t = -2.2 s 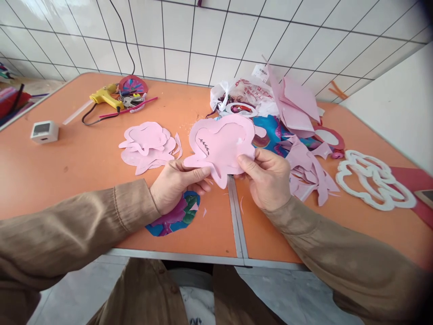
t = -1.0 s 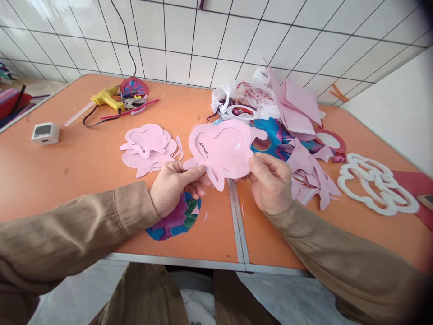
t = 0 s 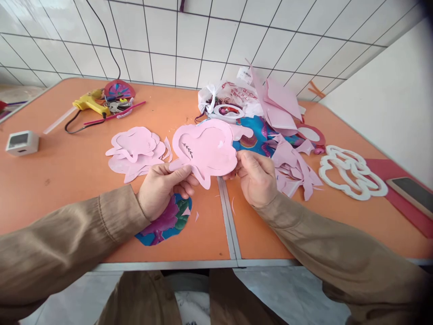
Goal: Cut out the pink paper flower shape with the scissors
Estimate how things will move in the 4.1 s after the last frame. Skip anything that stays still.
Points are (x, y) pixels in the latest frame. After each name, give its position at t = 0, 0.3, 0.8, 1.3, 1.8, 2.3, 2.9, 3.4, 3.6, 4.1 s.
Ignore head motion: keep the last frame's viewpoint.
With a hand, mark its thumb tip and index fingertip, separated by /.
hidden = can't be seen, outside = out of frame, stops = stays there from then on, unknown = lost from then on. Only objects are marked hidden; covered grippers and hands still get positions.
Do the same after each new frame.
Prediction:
right hand: (241, 151)/(230, 171) (229, 155)/(226, 170) stops

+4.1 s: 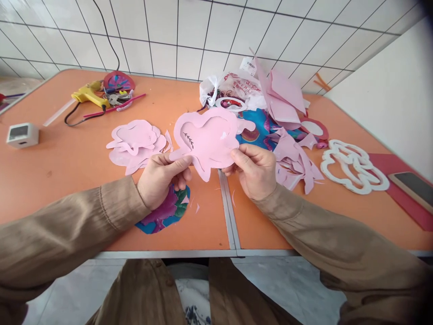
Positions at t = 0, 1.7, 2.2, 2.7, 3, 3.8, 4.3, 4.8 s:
pink paper flower cutout: (208, 139) (205, 129) (182, 109) (189, 90) (207, 88) (212, 103) (213, 102) (213, 106)
black-handled scissors: hidden (225, 169) (227, 136) (230, 141) (234, 145) (242, 153) (234, 154) (231, 155)
left hand: (196, 158)/(190, 173) (190, 148)/(185, 165) (174, 127)/(171, 149) (176, 112)/(175, 138) (191, 108)/(182, 135) (194, 120)/(190, 138) (196, 116)/(192, 138) (193, 124)/(194, 140)
right hand: (228, 148)/(229, 162) (225, 162)/(215, 159) (231, 153)/(220, 133) unknown

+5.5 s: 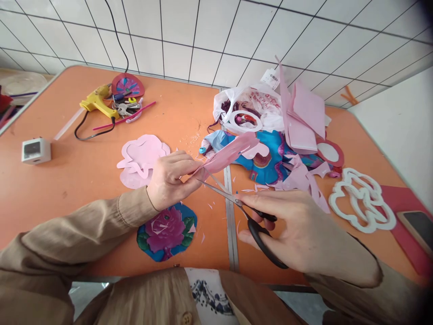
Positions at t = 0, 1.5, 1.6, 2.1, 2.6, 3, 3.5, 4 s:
pink paper flower cutout: (225, 155) (233, 160) (233, 159) (230, 156) (236, 161) (233, 160) (232, 158) (229, 153)
black-handled scissors: (242, 205) (253, 205) (251, 204) (246, 204) (249, 201) (248, 204) (246, 200) (246, 194)
left hand: (205, 169)/(206, 183) (215, 176)/(207, 186) (213, 176)/(207, 186) (208, 173)/(208, 186) (215, 173)/(208, 185) (215, 175)/(206, 182) (211, 170)/(206, 180) (209, 165)/(205, 179)
right hand: (238, 225)/(240, 219) (245, 219)/(270, 227) (244, 216)/(265, 226) (245, 213)/(250, 222) (244, 213)/(248, 216) (249, 217)/(261, 223) (248, 209)/(252, 213) (247, 209)/(248, 207)

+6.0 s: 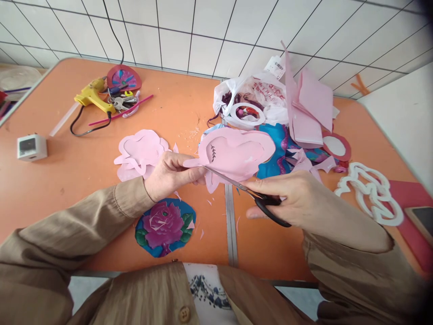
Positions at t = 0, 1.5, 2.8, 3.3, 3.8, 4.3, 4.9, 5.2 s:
pink paper flower cutout: (233, 155) (230, 161) (223, 162) (225, 164) (224, 160) (221, 151) (210, 139) (214, 143)
black-handled scissors: (248, 190) (250, 195) (249, 194) (252, 180) (256, 163) (260, 145) (253, 159) (245, 169)
left hand: (214, 170)/(204, 183) (217, 181)/(208, 189) (214, 181)/(210, 185) (214, 185)/(210, 190) (211, 174)/(206, 181) (207, 169)/(205, 181) (201, 151)/(201, 170) (206, 159)/(204, 178)

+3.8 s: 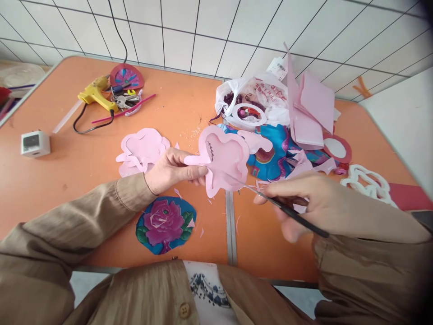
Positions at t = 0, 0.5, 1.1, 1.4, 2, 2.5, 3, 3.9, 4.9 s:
pink paper flower cutout: (225, 159) (223, 150) (213, 137) (216, 142) (224, 142) (229, 143) (228, 144) (231, 141) (234, 141)
black-handled scissors: (257, 163) (261, 144) (254, 158) (247, 168) (253, 165) (262, 154) (262, 157) (266, 156) (269, 157)
left hand: (212, 173)/(207, 179) (208, 167)/(206, 179) (203, 150)/(202, 169) (208, 157)/(206, 176) (211, 162)/(205, 182) (212, 155)/(207, 170) (212, 146)/(206, 174) (217, 159)/(205, 178) (215, 171)/(209, 181)

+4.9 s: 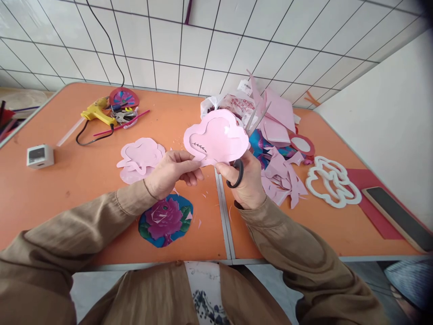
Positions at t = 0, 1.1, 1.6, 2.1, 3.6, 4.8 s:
pink paper flower cutout: (216, 139) (217, 140) (211, 145) (209, 142) (212, 155) (211, 159)
black-handled scissors: (244, 148) (243, 148) (236, 155) (235, 152) (236, 180) (236, 182)
right hand: (212, 161)/(222, 154) (214, 162)/(220, 155) (207, 167)/(214, 161) (211, 167)/(214, 164) (234, 190)/(223, 175) (233, 188)/(225, 181)

